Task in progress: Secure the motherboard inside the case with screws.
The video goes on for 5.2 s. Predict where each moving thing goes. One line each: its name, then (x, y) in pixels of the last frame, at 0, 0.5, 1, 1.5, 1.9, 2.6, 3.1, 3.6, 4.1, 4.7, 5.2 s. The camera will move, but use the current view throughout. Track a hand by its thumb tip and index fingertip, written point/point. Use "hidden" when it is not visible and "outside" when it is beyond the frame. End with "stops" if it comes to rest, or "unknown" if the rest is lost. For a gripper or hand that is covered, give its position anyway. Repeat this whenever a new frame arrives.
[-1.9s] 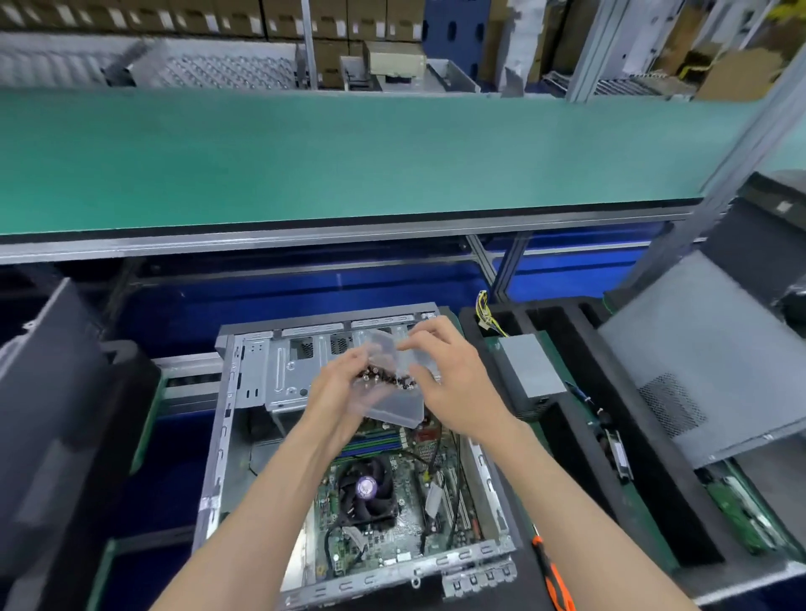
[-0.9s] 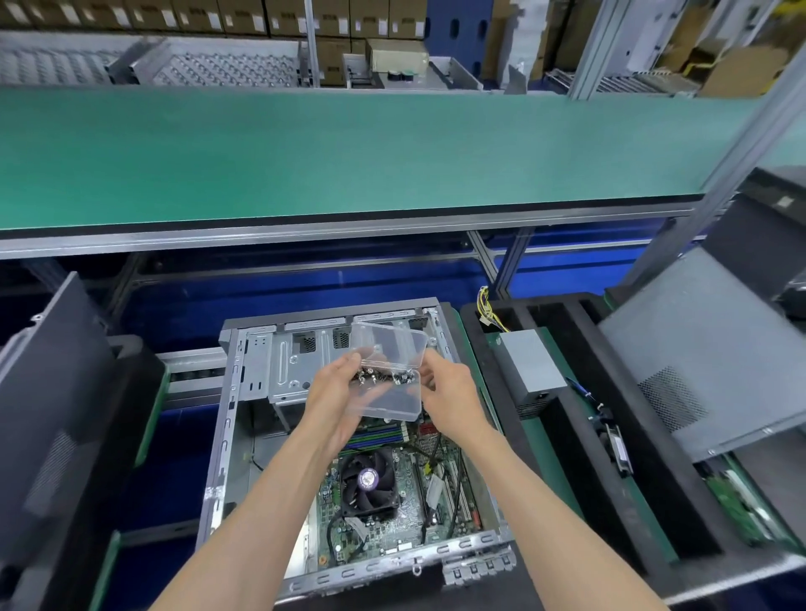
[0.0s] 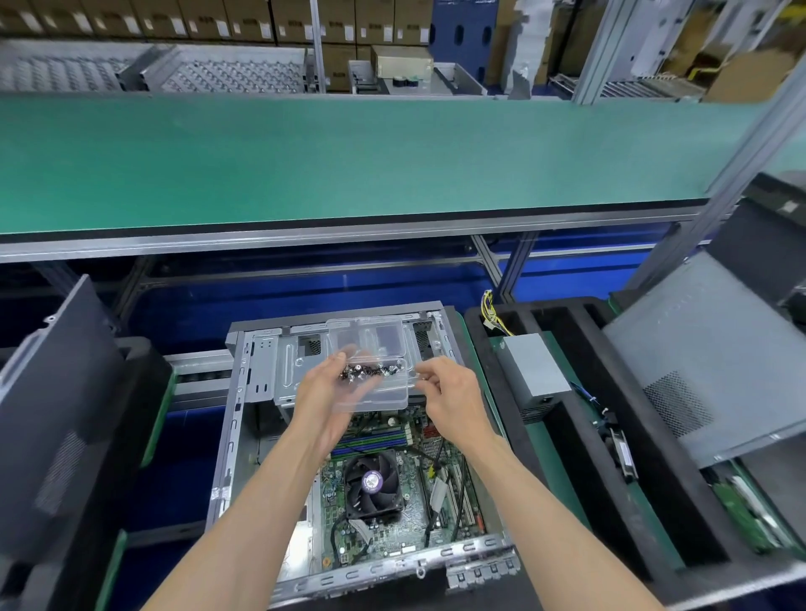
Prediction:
clear plastic screw box: (370, 365) (373, 368) (372, 369) (373, 367) (386, 367) (392, 368) stops
left hand: (349, 356)/(361, 353) (351, 357)/(362, 352) (352, 358)/(365, 353) (351, 357)/(364, 351) (358, 355)/(357, 347) (394, 376)/(391, 380) (365, 347)/(365, 339) (376, 384)/(390, 386) (384, 382)/(401, 381) (391, 381)/(395, 381) (390, 353)/(384, 365)
right hand: (423, 378)/(417, 370) (430, 385)/(419, 384) (524, 380)/(520, 374) (466, 352)/(462, 349) (414, 353)/(395, 366) (415, 358)/(397, 374) (422, 358)/(403, 372) (423, 359)/(404, 372) (425, 359)/(405, 377) (424, 356)/(402, 371) (424, 356)/(397, 366)

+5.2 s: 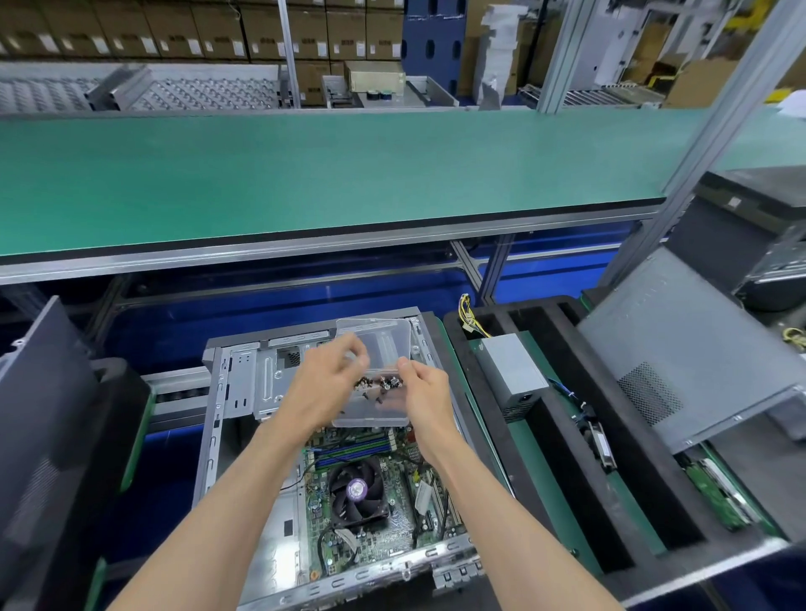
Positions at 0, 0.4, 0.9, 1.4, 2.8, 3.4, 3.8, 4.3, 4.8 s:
left hand: (367, 357)/(361, 369) (368, 372)/(373, 378) (383, 373)/(380, 380) (349, 336)/(339, 349) (380, 369)/(375, 373) (380, 373)/(382, 366) (378, 371)/(375, 370) (338, 335)/(329, 347) (371, 376)/(380, 376)

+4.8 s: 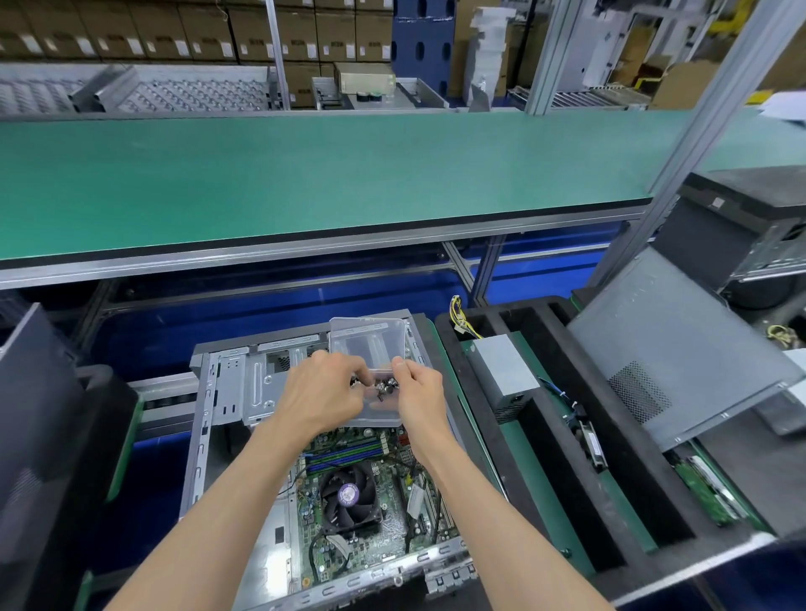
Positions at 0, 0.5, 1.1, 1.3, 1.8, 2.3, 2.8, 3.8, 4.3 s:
left hand: (361, 380)/(370, 380) (373, 375)/(371, 371) (342, 342)/(341, 358) (373, 370)/(384, 377) (368, 376)/(382, 374) (390, 379)/(389, 387) (390, 382)/(393, 382) (385, 376)/(393, 379) (388, 363)/(384, 366)
right hand: (397, 359)/(371, 373) (399, 356)/(373, 369) (400, 357)/(374, 376) (397, 357)/(373, 372) (394, 354)/(369, 369) (395, 356)/(385, 384) (396, 354)/(381, 383) (394, 354)/(386, 386) (397, 357)/(380, 380)

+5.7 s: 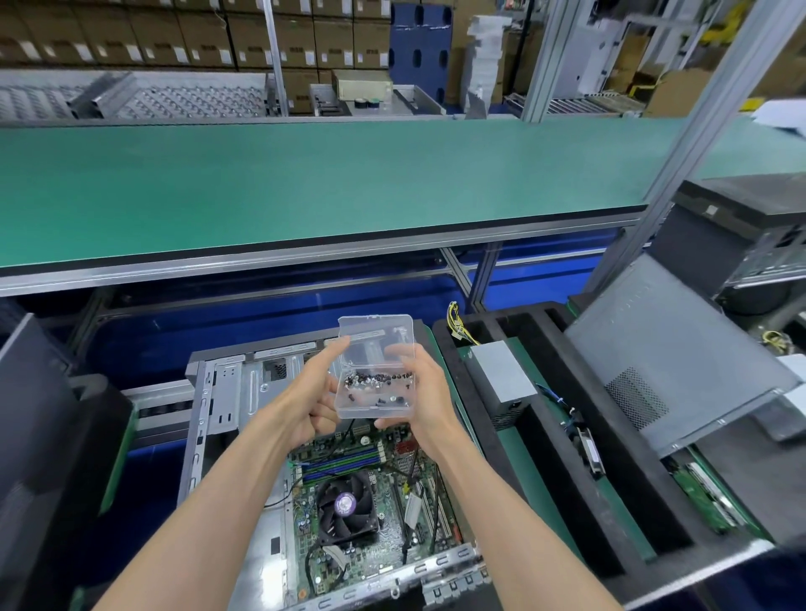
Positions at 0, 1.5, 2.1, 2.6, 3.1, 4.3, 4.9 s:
clear plastic screw box: (375, 368) (373, 371) (433, 369) (532, 408) (535, 467) hidden (528, 465)
orange-handled screwdriver: hidden hidden (514, 534) (514, 534) (514, 534) (492, 404) (416, 334)
left hand: (351, 337)/(345, 390) (371, 365)/(364, 381) (432, 364)/(393, 389) (492, 386)/(485, 387) (492, 391)/(491, 399) (472, 339)/(488, 370) (355, 341)/(362, 352)
right hand: (396, 356)/(382, 352) (373, 384)/(381, 349) (432, 387)/(437, 353) (545, 418)/(559, 383) (555, 451)/(557, 435) (490, 386)/(488, 398) (392, 340)/(379, 339)

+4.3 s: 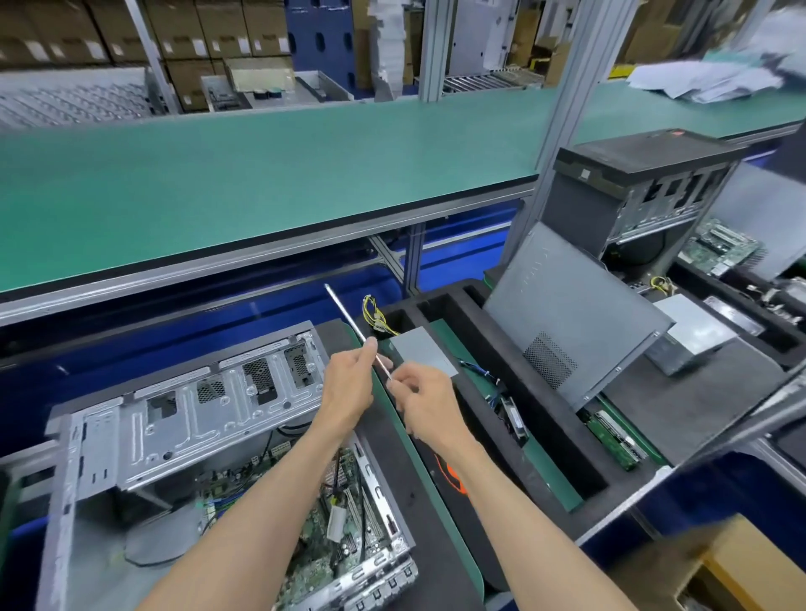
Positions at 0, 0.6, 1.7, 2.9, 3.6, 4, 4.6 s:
orange-handled screwdriver: (405, 397) (310, 341) (308, 286) (306, 295) (292, 290) (254, 287) (149, 325)
small metal screw: hidden hidden hidden (209, 455) (196, 450) (159, 469) (131, 469)
left hand: (371, 336)/(392, 366) (242, 361)/(246, 373) (209, 487)/(232, 427) (200, 467)/(217, 451) (188, 456)/(204, 449) (164, 485)/(193, 484) (147, 504)/(144, 491)
right hand: (395, 382)/(394, 394) (275, 355)/(259, 356) (232, 372)/(224, 405) (226, 377)/(219, 410) (210, 374)/(200, 407) (187, 376)/(188, 408) (117, 397)/(139, 419)

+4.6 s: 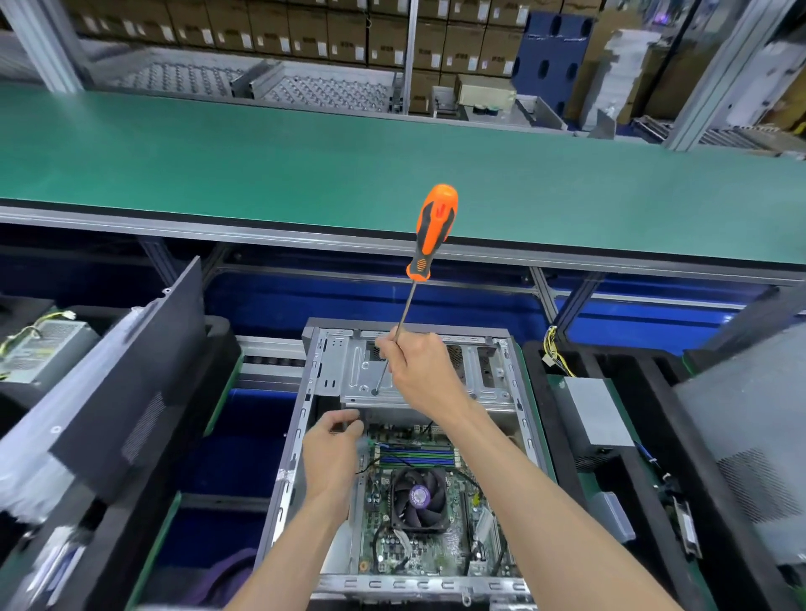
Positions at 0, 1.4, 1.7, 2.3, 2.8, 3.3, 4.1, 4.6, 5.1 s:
orange-handled screwdriver: (414, 286) (382, 314) (376, 316) (384, 334) (379, 336) (379, 349) stops
left hand: (356, 422)/(359, 411) (385, 387)/(377, 389) (385, 387)/(376, 391) (386, 384)/(378, 385) (382, 388)/(376, 391) (380, 388)/(378, 387) (381, 389)/(379, 389) (383, 388)/(380, 388) (367, 403)/(365, 424)
right hand: (386, 333)/(390, 356) (365, 311)/(375, 305) (359, 299)/(378, 308) (367, 327)/(384, 333) (357, 335)/(376, 317) (374, 325)/(376, 315) (367, 314)/(371, 309) (363, 314)/(375, 306) (369, 326)/(373, 316)

